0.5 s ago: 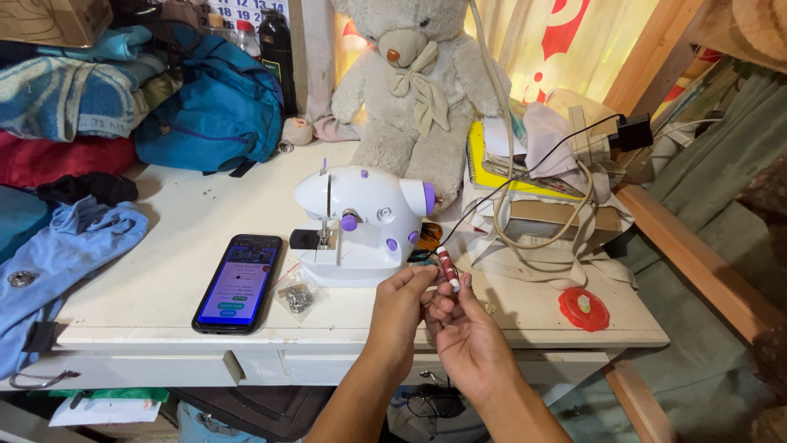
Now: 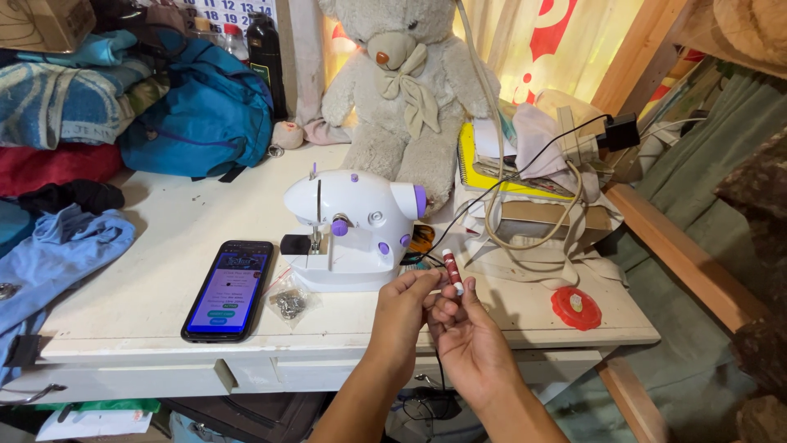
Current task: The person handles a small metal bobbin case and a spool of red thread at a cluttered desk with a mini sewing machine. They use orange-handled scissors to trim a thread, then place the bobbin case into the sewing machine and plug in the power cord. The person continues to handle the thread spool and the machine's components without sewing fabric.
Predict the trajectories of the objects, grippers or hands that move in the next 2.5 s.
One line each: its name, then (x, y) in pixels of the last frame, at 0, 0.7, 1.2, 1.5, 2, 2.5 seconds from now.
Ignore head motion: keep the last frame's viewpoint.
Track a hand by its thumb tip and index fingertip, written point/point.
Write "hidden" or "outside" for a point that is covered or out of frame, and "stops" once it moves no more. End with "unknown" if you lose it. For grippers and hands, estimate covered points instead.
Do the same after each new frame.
left hand: (433, 275)/(446, 278) (434, 274)/(446, 281) (433, 274)/(446, 280) (434, 274)/(446, 281) (433, 274)/(446, 280) (380, 270)/(376, 257)

